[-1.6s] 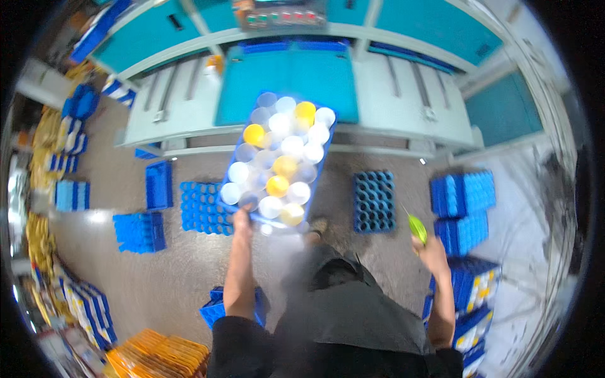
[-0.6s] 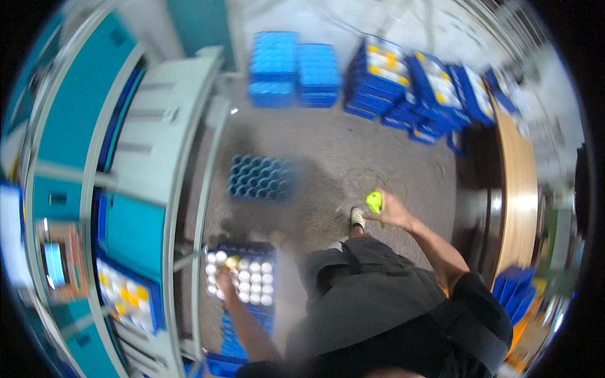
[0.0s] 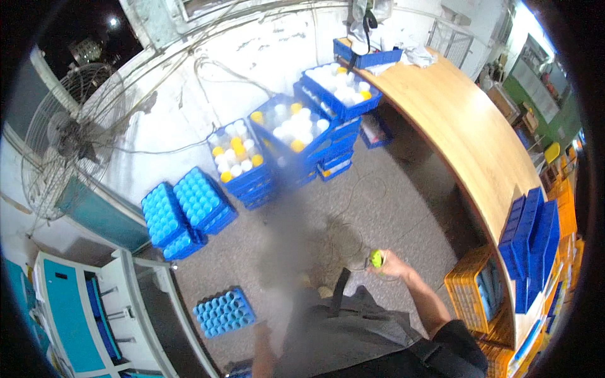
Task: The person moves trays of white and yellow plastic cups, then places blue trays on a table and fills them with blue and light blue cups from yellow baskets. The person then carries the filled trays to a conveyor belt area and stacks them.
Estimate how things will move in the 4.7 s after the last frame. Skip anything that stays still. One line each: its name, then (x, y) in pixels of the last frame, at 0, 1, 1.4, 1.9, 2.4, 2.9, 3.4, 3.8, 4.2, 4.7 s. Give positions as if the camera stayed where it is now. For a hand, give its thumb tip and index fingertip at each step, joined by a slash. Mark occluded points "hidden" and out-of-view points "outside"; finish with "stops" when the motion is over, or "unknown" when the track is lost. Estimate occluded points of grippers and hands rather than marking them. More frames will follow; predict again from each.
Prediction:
blue tray of white and yellow cups: (291, 126) (287, 127) (327, 180) (359, 244) (368, 260) (391, 248) (408, 248) (408, 253) (410, 255) (412, 248)
green air blow gun: (377, 258) (402, 163) (373, 163) (380, 212) (362, 191) (397, 207) (422, 221) (429, 226) (401, 197) (392, 178)
left hand: (263, 319)/(262, 320) (292, 169)/(291, 170) (336, 240)/(339, 250) (367, 282)/(363, 293) (375, 301)/(374, 304) (386, 287)/(376, 297) (394, 280)/(388, 293) (396, 286)/(393, 299) (406, 293)/(409, 296) (411, 293)/(410, 296)
right hand: (367, 271)/(367, 262) (396, 164)/(399, 163) (380, 164)/(378, 165) (389, 215)/(388, 203) (367, 197)/(375, 189) (404, 211)/(405, 199) (429, 222)/(422, 211) (436, 226)/(428, 216) (406, 201)/(402, 190) (393, 184)/(397, 173)

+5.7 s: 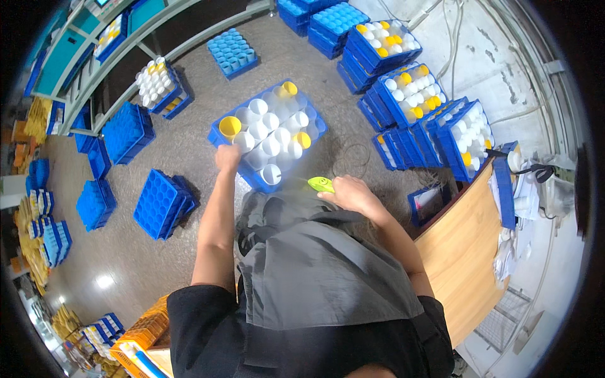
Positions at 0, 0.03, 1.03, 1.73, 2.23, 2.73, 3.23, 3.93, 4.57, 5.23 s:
blue tray of white and yellow cups: (268, 134) (268, 134) (287, 121) (196, 88) (146, 32) (141, 16) (142, 8) stops
green air blow gun: (321, 184) (321, 184) (398, 152) (444, 280) stops
left hand: (234, 147)/(229, 151) (234, 146)/(229, 150) (235, 154)/(235, 152) (184, 133)/(185, 130) (143, 59)/(145, 60) (135, 28)/(136, 38) (133, 23)/(131, 26) (116, 10)/(112, 13) (166, 48)/(170, 50) (187, 21)/(188, 34)
right hand: (320, 198)/(337, 195) (319, 197)/(337, 194) (394, 159)/(408, 165) (398, 186)/(408, 186) (299, 85)/(303, 89) (225, 26)/(230, 29) (197, 3)/(202, 4) (199, 4)/(203, 4) outside outside

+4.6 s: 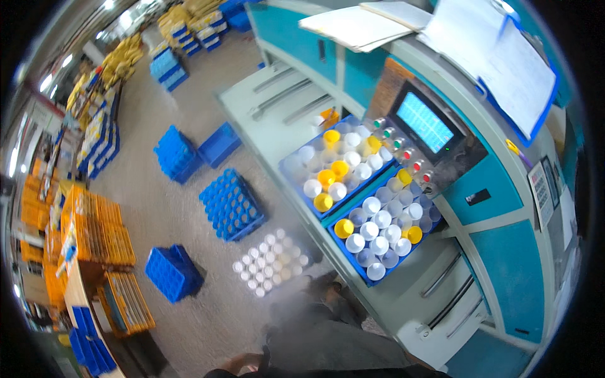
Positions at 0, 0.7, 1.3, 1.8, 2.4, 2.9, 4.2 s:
blue plastic tray: hidden hidden hidden (80, 348) (80, 348) (80, 348) outside
blue plastic tray: hidden hidden hidden (82, 320) (82, 320) (82, 320) (73, 266)
left hand: (254, 342)/(254, 343) outside outside outside/(230, 374) outside/(185, 377) (136, 367)/(138, 362) outside
right hand: (372, 338)/(373, 334) (347, 359)/(344, 349) (340, 344)/(329, 332) (266, 349)/(245, 342) (183, 359)/(179, 352) (125, 329)/(125, 337) (70, 259)/(70, 255)

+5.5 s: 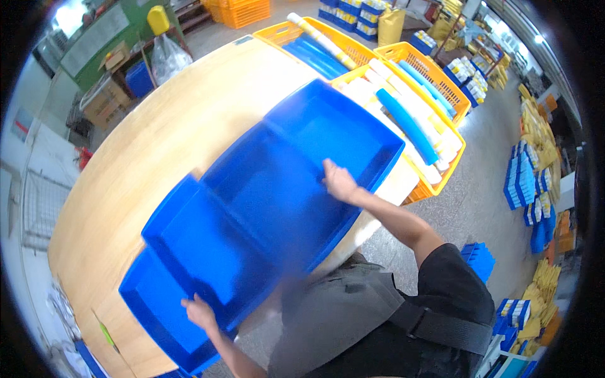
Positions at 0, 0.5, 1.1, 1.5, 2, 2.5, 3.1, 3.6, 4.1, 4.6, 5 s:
blue plastic tray: (208, 250) (199, 276) stops
blue plastic tray: (274, 194) (252, 232) (258, 209) (258, 209) (258, 209) (258, 209) (277, 215) (272, 225) stops
blue plastic tray: (338, 130) (338, 130) (320, 150) (325, 144) (342, 156) stops
long stack of blue cups: hidden (335, 37) (312, 63) (315, 45) (349, 26) (428, 74) (367, 85) (365, 107) (407, 145) (416, 156) (410, 141)
left hand: (195, 295)/(189, 302) (243, 221)/(222, 221) (307, 182)/(287, 194) (303, 177)/(282, 177) (321, 84)/(293, 81) (426, 156)/(379, 142) (341, 201)/(327, 198) (336, 184)/(310, 193) (253, 121)/(256, 123) (342, 126)/(350, 135) (351, 122)/(361, 133)
right hand: (325, 180)/(327, 167) (339, 97)/(338, 97) (330, 95)/(334, 89) (314, 64)/(320, 68) (390, 123)/(392, 97) (405, 56)/(397, 57) (358, 92)/(357, 79) (358, 111)/(354, 94) (394, 120)/(360, 119) (335, 108)/(325, 124) (329, 115)/(323, 134)

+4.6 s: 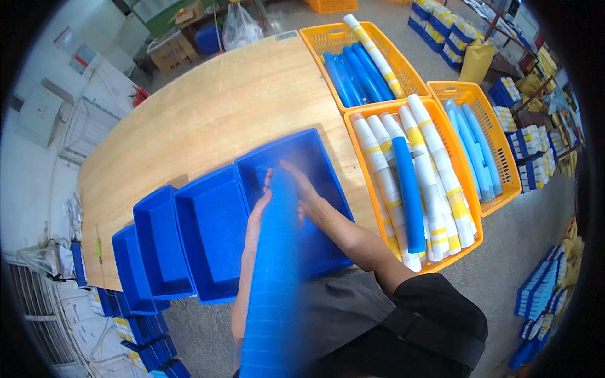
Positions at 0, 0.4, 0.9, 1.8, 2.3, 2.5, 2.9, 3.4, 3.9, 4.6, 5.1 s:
long stack of blue cups: (276, 269) (287, 267) (275, 268) (267, 276) (283, 286) (265, 292) (269, 302) (275, 298) (281, 308) (275, 324) (275, 320)
left hand: (262, 188)/(286, 194) (284, 183)/(301, 197) (270, 184)/(285, 197) (248, 198)/(271, 209) (281, 204)/(296, 219) (261, 209)/(280, 220) (260, 222)/(279, 235) (278, 225)/(299, 237) (276, 233)/(291, 245) (268, 265)/(286, 272) (275, 263)/(298, 269)
right hand: (284, 158)/(269, 172) (286, 161)/(278, 176) (282, 164)/(272, 179) (268, 175)/(256, 189) (303, 172)/(287, 186) (276, 186)/(267, 203) (271, 200)/(265, 211) (318, 189)/(302, 201) (292, 189)/(284, 199) (276, 221)/(270, 235) (308, 224)/(293, 236)

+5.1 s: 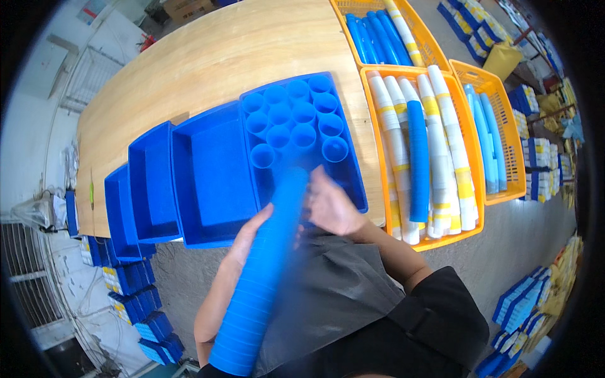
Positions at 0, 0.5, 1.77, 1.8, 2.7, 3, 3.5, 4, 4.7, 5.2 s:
long stack of blue cups: (262, 269) (249, 273) (263, 282) (265, 284) (291, 289) (279, 289) (284, 291) (284, 284) (263, 297) (256, 200)
left hand: (270, 202)/(294, 213) (252, 212)/(276, 227) (256, 250)/(275, 249) (257, 250)/(277, 248) (289, 260)/(310, 260) (266, 263)/(294, 261) (280, 271)/(294, 258) (275, 264)/(297, 261) (247, 291)/(270, 281) (233, 255)/(233, 215)
right hand: (311, 166)/(292, 180) (287, 173)/(274, 180) (275, 193)/(276, 190) (274, 192)/(277, 190) (324, 214)/(311, 194) (339, 209)/(346, 175) (302, 260)/(284, 258) (312, 252)/(288, 236) (274, 215)/(267, 183) (245, 188)/(237, 188)

